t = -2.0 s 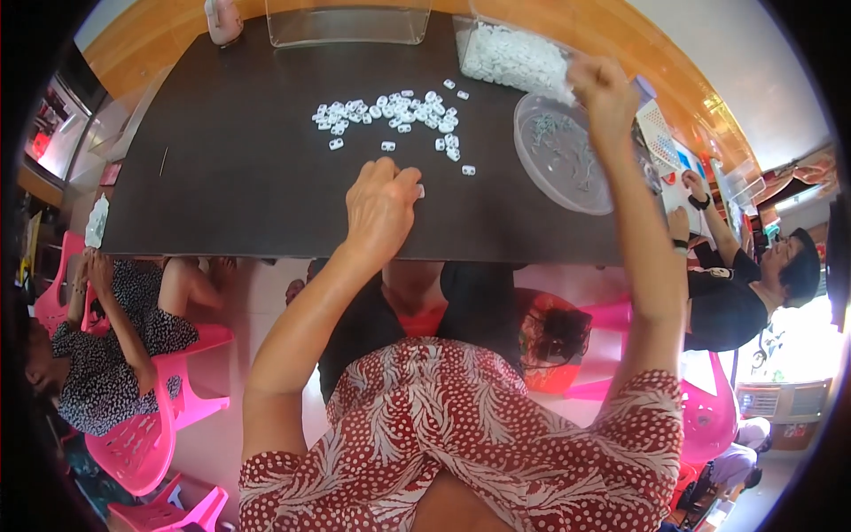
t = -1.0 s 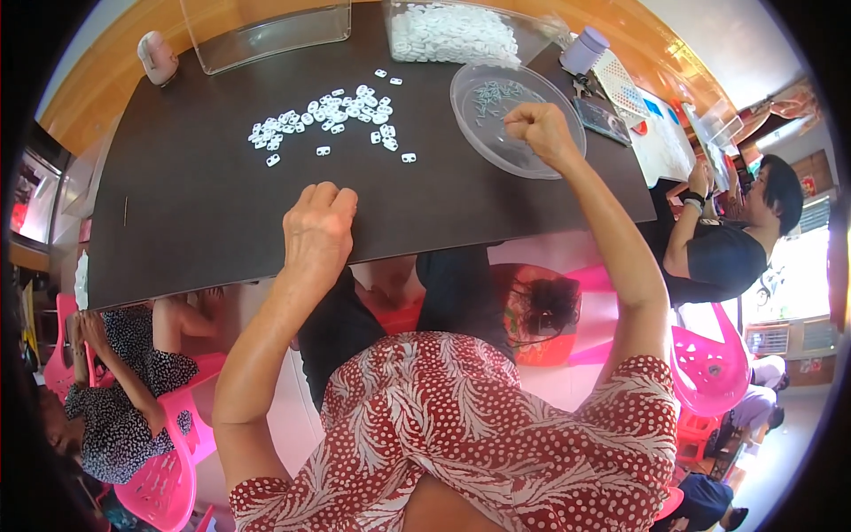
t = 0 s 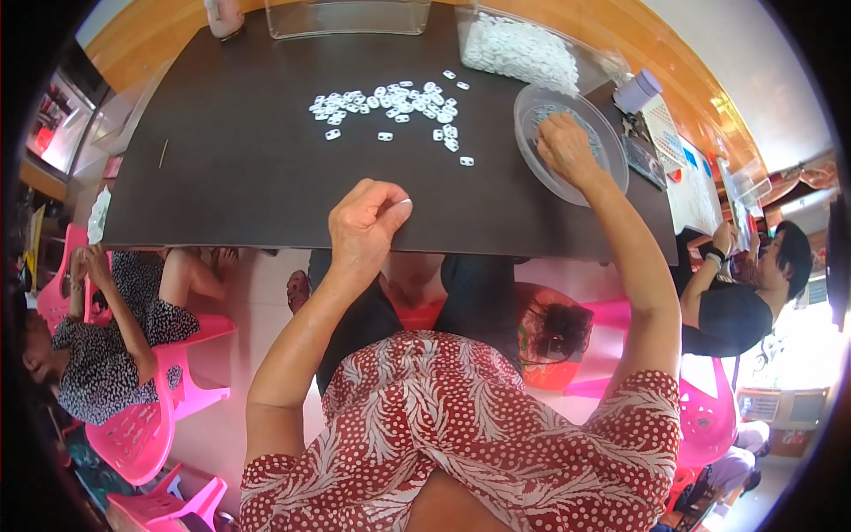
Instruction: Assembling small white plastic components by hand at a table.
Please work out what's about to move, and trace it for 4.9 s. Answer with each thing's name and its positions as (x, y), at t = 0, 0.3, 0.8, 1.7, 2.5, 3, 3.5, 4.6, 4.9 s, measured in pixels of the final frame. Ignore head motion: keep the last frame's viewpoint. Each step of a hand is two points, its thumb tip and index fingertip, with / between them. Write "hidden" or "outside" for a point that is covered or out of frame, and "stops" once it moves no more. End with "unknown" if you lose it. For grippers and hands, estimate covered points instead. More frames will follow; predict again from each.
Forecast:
small white plastic cord-lock insert: (406, 201) (402, 198) (401, 199) (379, 221) (376, 225) (377, 214) (360, 186) stops
small metal spring: hidden hidden hidden (389, 221) hidden hidden (371, 185) (373, 193) (368, 192)
left hand: (404, 206)/(400, 203) (401, 203)/(397, 200) (399, 203)/(398, 196) (381, 226)/(381, 210) (379, 233)/(377, 222) (378, 218)/(379, 206) (360, 190)/(362, 178) (363, 198)/(363, 184) (359, 197)/(358, 182)
right hand: (544, 140)/(547, 138) (556, 132)/(559, 132) (497, 172)/(490, 162) (399, 222)/(396, 203) (388, 220)/(387, 211) (388, 209)/(390, 200) (430, 111)/(427, 104) (417, 122)/(422, 116) (414, 168)/(408, 163)

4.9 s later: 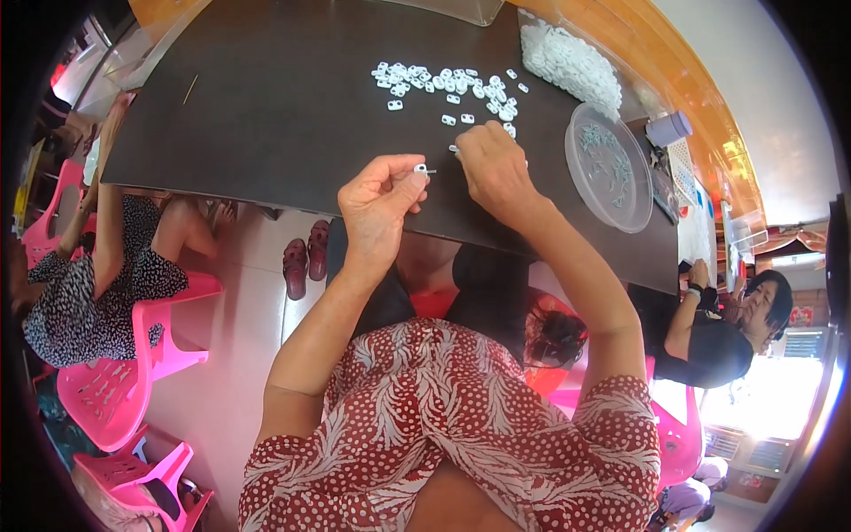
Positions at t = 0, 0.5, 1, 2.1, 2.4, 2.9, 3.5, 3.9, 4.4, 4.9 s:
small white plastic cord-lock insert: (420, 169) (418, 165) (421, 176) (424, 191) (425, 191) (425, 188) (430, 200) (429, 202) (422, 205) (420, 209)
small white oval plastic cord-lock shell: (453, 148) (452, 152) (450, 166) (435, 179) (433, 184) (431, 189) (432, 194) (431, 195) (422, 198) (420, 202)
left hand: (422, 175)/(421, 159) (419, 170)/(421, 152) (421, 179)/(422, 165) (424, 194)/(425, 180) (425, 193)/(426, 181) (421, 189)/(423, 177) (419, 194)/(425, 181) (419, 198)/(425, 181) (410, 203)/(416, 188) (407, 208)/(412, 191)
right hand: (472, 157)/(469, 151) (464, 155)/(463, 145) (456, 175)/(461, 164) (446, 183)/(446, 174) (441, 189)/(440, 178) (436, 199)/(436, 187) (433, 214)/(437, 192) (433, 215)/(434, 191) (426, 220)/(431, 191) (425, 223)/(430, 196)

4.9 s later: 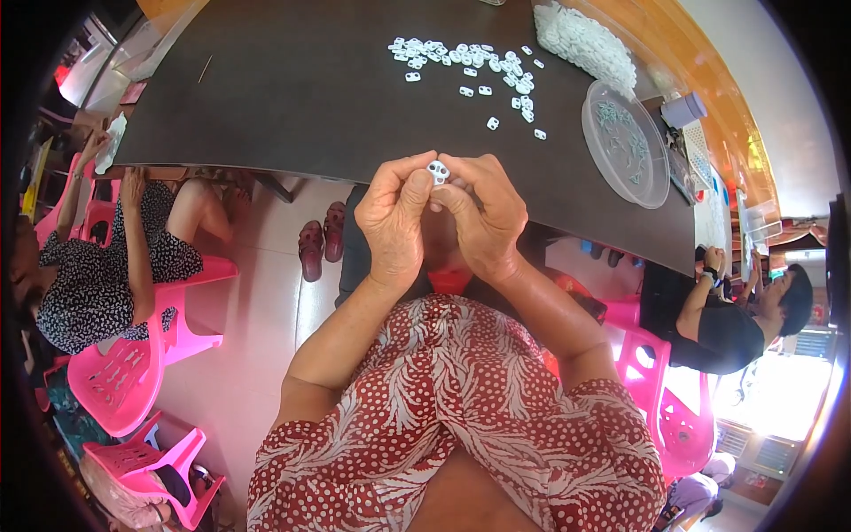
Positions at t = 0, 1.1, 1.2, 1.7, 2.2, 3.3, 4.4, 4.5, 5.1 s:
small white plastic cord-lock insert: (437, 176) (431, 181) (430, 181) (449, 169) (581, 137) hidden hidden hidden hidden
small white oval plastic cord-lock shell: (437, 169) (431, 178) (430, 178) (449, 167) (581, 135) hidden hidden hidden hidden
small white plastic cord-lock insert: (493, 124) (493, 124) (493, 124) (493, 124) hidden hidden (482, 148) (482, 149) (478, 142)
left hand: (425, 174)/(430, 158) (415, 182)/(423, 173) (413, 181)/(421, 174) (434, 165)/(442, 158) (485, 133)/(490, 129) (486, 130)/(484, 131) (478, 139)/(474, 143) (477, 139)/(474, 143) (472, 138)/(472, 135)
right hand: (443, 191)/(448, 163) (429, 191)/(442, 170) (429, 190)/(440, 171) (452, 180)/(461, 162) (585, 141)/(588, 126) (658, 36)/(662, 30) (600, 138)/(601, 138) (607, 139)/(607, 138) (569, 138)/(565, 131)

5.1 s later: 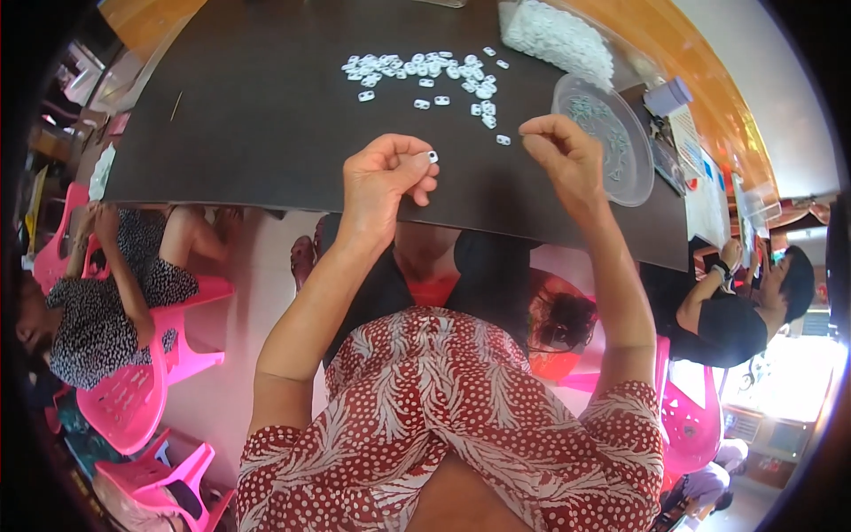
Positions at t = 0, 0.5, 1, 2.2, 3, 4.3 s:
small white plastic cord-lock insert: (432, 157) (416, 168) (394, 168) (394, 182) hidden (389, 156)
left hand: (425, 154)/(426, 150) (411, 167)/(410, 158) (395, 168)/(394, 156) (396, 183)/(395, 172) (390, 189)/(387, 181) (390, 159)/(394, 147)
right hand: (531, 142)/(527, 134) (433, 159)/(430, 150) (415, 178)/(411, 169) (408, 180)/(406, 166) (406, 186)/(404, 184) (453, 73)/(444, 66)

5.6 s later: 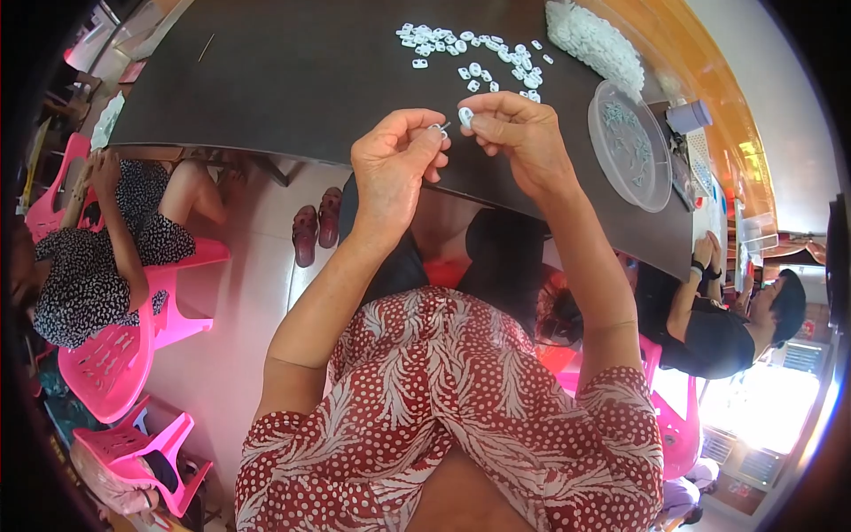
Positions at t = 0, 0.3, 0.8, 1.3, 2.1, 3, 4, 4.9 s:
small white plastic cord-lock insert: (439, 130) (443, 139) (440, 139) (437, 140) (434, 136) (434, 143) (426, 152) (420, 142)
small white oval plastic cord-lock shell: (465, 117) (459, 123) (451, 129) (442, 134) (439, 138) (433, 136) (426, 148) (419, 139)
right hand: (476, 121)/(467, 107) (470, 126)/(462, 114) (461, 132)/(453, 119) (451, 136)/(445, 125) (449, 154)/(442, 133) (439, 157)/(443, 129) (430, 166)/(434, 143) (424, 148)/(426, 130)

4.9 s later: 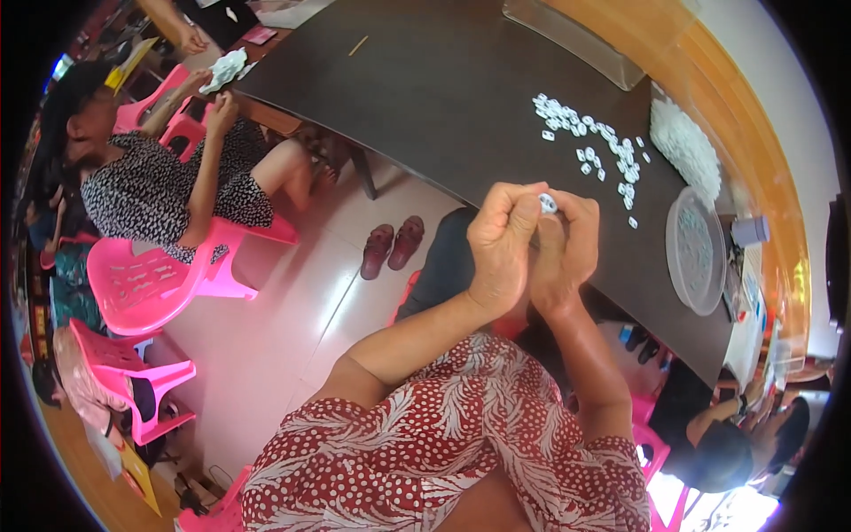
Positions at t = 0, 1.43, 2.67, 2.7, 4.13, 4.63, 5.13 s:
small white plastic cord-lock insert: (547, 205) (562, 200) (752, 202) (756, 187) hidden hidden hidden
small white oval plastic cord-lock shell: (547, 202) (562, 199) (752, 202) (756, 187) hidden hidden hidden
small white plastic cord-lock insert: hidden hidden hidden hidden (596, 209) (584, 223) (578, 224)
left hand: (532, 200)/(543, 194) (550, 199)/(562, 190) (558, 189)/(560, 185) (560, 188)/(562, 183) (592, 204)/(594, 192) (586, 216)/(587, 215) (579, 217)/(580, 214)
right hand: (548, 210)/(554, 196) (563, 210)/(572, 200) (756, 206)/(751, 202) (761, 192)/(756, 187) (602, 220)/(599, 218) (667, 243)/(670, 239) (659, 237)/(661, 239)

